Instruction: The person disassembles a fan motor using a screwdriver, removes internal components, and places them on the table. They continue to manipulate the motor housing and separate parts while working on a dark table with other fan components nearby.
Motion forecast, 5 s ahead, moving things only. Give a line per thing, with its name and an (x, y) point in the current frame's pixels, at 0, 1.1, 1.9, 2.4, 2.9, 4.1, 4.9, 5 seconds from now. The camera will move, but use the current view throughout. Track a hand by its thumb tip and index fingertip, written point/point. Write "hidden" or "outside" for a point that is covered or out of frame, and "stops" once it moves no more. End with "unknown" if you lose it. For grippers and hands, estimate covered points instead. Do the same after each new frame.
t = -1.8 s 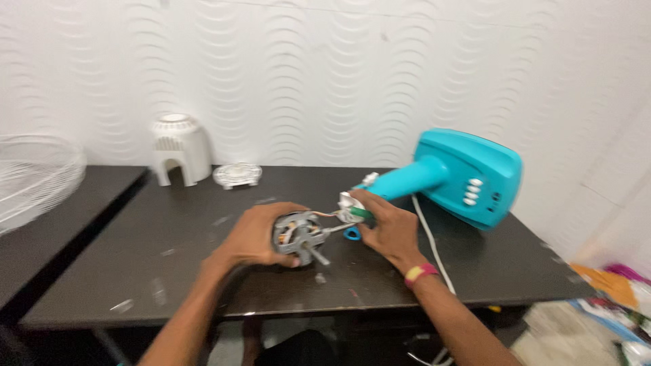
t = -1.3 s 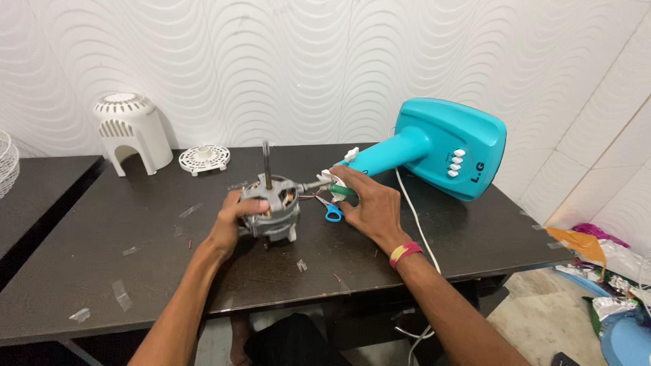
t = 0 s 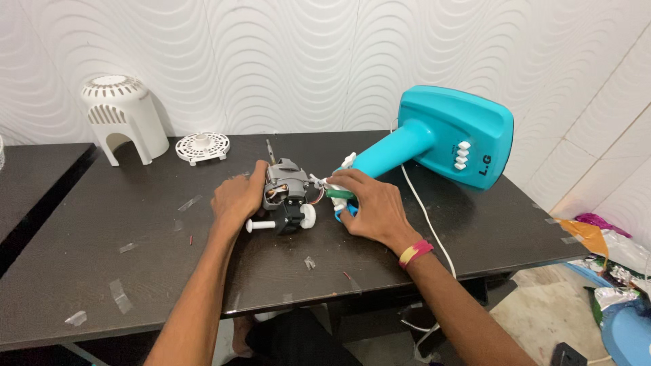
grey metal fan motor: (286, 189) (287, 195) (290, 195) (291, 197) (299, 192) (302, 189) (297, 189) (296, 187)
green-handled screwdriver: (337, 193) (348, 203) (348, 197) (348, 200) (345, 204) (352, 202) (340, 197) (340, 197)
left hand: (262, 165)/(253, 194) (293, 178)/(296, 170) (301, 183)/(294, 171) (304, 186)/(296, 174) (312, 179)/(300, 168) (315, 190)/(313, 168) (312, 189)/(309, 171) (310, 188)/(308, 171)
right hand: (341, 211)/(330, 182) (337, 205)/(346, 197) (342, 194)/(343, 192) (342, 196)/(342, 195) (337, 201)/(338, 194) (349, 199)/(347, 191) (340, 198)/(329, 183) (341, 202)/(330, 188)

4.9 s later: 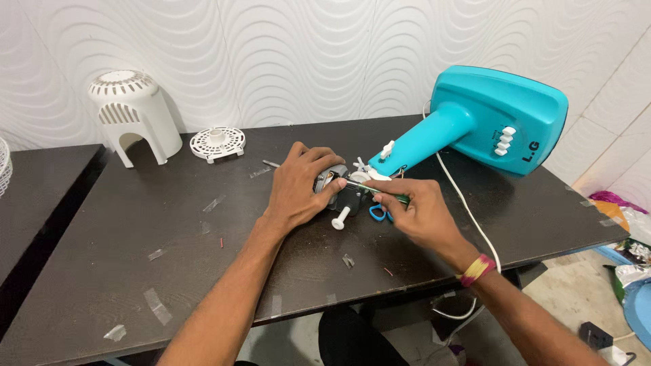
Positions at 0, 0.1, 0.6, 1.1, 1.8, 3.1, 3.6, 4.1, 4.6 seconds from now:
right hand: (378, 193)/(365, 177) (378, 196)/(365, 182) (383, 205)/(362, 180) (382, 184)/(378, 187) (374, 194)/(369, 177) (381, 180)/(374, 179) (373, 190)/(373, 178) (376, 187)/(376, 187) (378, 183)/(373, 181)

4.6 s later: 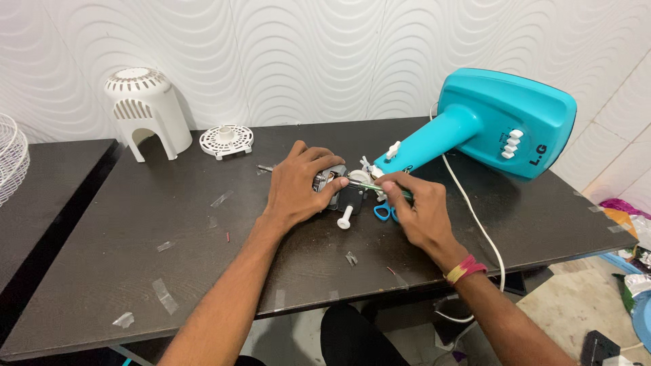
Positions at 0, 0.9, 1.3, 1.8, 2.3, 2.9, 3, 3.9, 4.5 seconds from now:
right hand: (384, 183)/(379, 181) (386, 184)/(379, 188) (379, 196)/(374, 181) (385, 186)/(382, 186) (379, 194)/(379, 182) (381, 194)/(382, 185) (379, 194)/(380, 184) (375, 200)/(379, 187) (382, 190)/(378, 182)

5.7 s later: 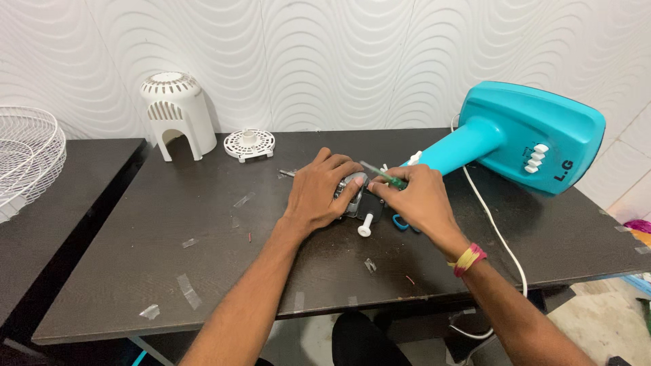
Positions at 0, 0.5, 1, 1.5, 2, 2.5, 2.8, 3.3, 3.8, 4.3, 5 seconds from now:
grey metal fan motor: (349, 193) (349, 193) (353, 196) (365, 197) (364, 198) (366, 199) (364, 198) (353, 191) (353, 188) (364, 188) (390, 175)
green-handled screwdriver: (389, 179) (384, 182) (378, 188) (384, 192) (386, 195) (392, 187) (393, 188) (389, 195) (389, 194) (391, 195) (424, 173)
turquoise fan base and neck: (503, 136) (503, 136) (503, 136) (503, 136) (503, 136) (503, 136) (503, 136) (503, 136) (506, 143) (504, 140) (525, 144)
left hand: (361, 180)/(358, 170) (362, 180)/(357, 171) (360, 186)/(356, 169) (365, 192)/(353, 169) (362, 189)/(352, 168) (365, 189)/(352, 166) (364, 190)/(352, 166) (359, 189)/(348, 165) (359, 189)/(349, 167) (360, 185)/(351, 169) (383, 171)/(371, 157)
right hand: (375, 186)/(379, 184) (376, 188)/(380, 187) (373, 192)/(376, 185) (374, 192)/(382, 185) (375, 190)/(379, 184) (373, 187)/(377, 182) (375, 187)/(377, 183) (373, 184)/(377, 181) (385, 169)/(388, 166) (395, 167)/(395, 161) (423, 155)/(428, 147)

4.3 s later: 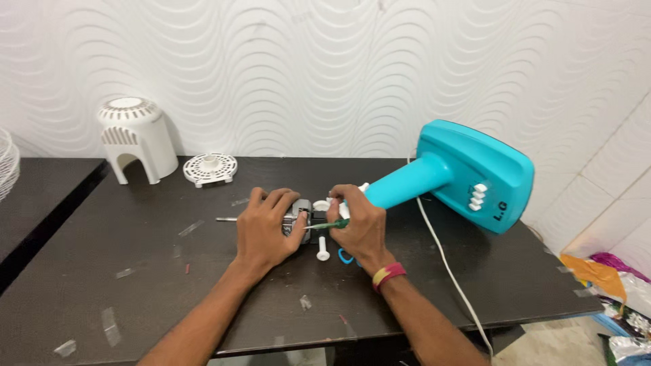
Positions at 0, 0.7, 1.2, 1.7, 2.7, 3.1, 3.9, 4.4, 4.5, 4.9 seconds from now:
grey metal fan motor: (294, 221) (325, 207) (328, 208) (332, 208) (329, 208) (328, 212) (318, 215) stops
green-handled screwdriver: (330, 226) (366, 205) (377, 201) (373, 204) (370, 199) (372, 189) (368, 204) (202, 209) (192, 220) (197, 232)
turquoise fan base and neck: (453, 174) (471, 179) (479, 178) stops
small metal screw: hidden hidden hidden hidden (347, 200) (347, 194) hidden hidden hidden outside
left hand: (302, 215)/(296, 197) (331, 200)/(321, 185) (330, 201)/(323, 187) (334, 198)/(325, 187) (339, 201)/(339, 189) (343, 194)/(344, 189) (288, 180)/(293, 175) outside outside outside
right hand: (335, 199)/(335, 193) (366, 187)/(371, 179) (377, 186)/(379, 180) (371, 189)/(377, 187) (352, 204)/(353, 200) (356, 192)/(351, 199) (353, 193)/(356, 190) (186, 219)/(203, 202) (181, 231)/(197, 218) (187, 240)/(201, 227)

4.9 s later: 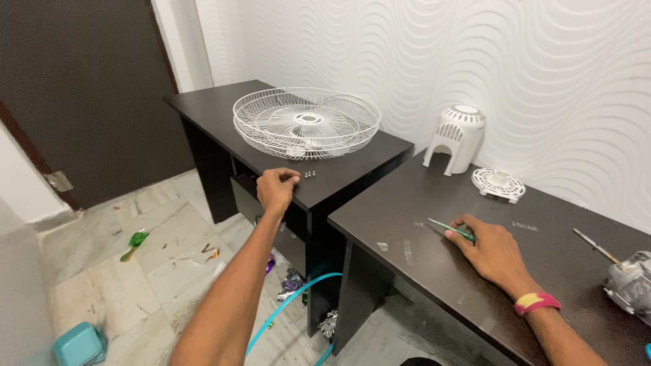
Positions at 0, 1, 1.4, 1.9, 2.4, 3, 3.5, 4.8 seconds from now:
grey metal fan motor: (635, 287) (635, 287) (635, 287) (635, 287) (635, 287) outside (650, 299) (650, 299)
green-handled screwdriver: (455, 231) (456, 230) (457, 231) (458, 232) (467, 226) outside outside outside
left hand: (298, 177)/(296, 172) (306, 182)/(305, 175) (305, 183)/(299, 171) (302, 181)/(300, 176) (347, 178)/(351, 167) (617, 325)/outside outside outside
right hand: (448, 232)/(456, 229) (451, 231)/(456, 231) (452, 231)/(457, 231) (453, 231)/(458, 228) (472, 228)/(474, 225) outside outside outside

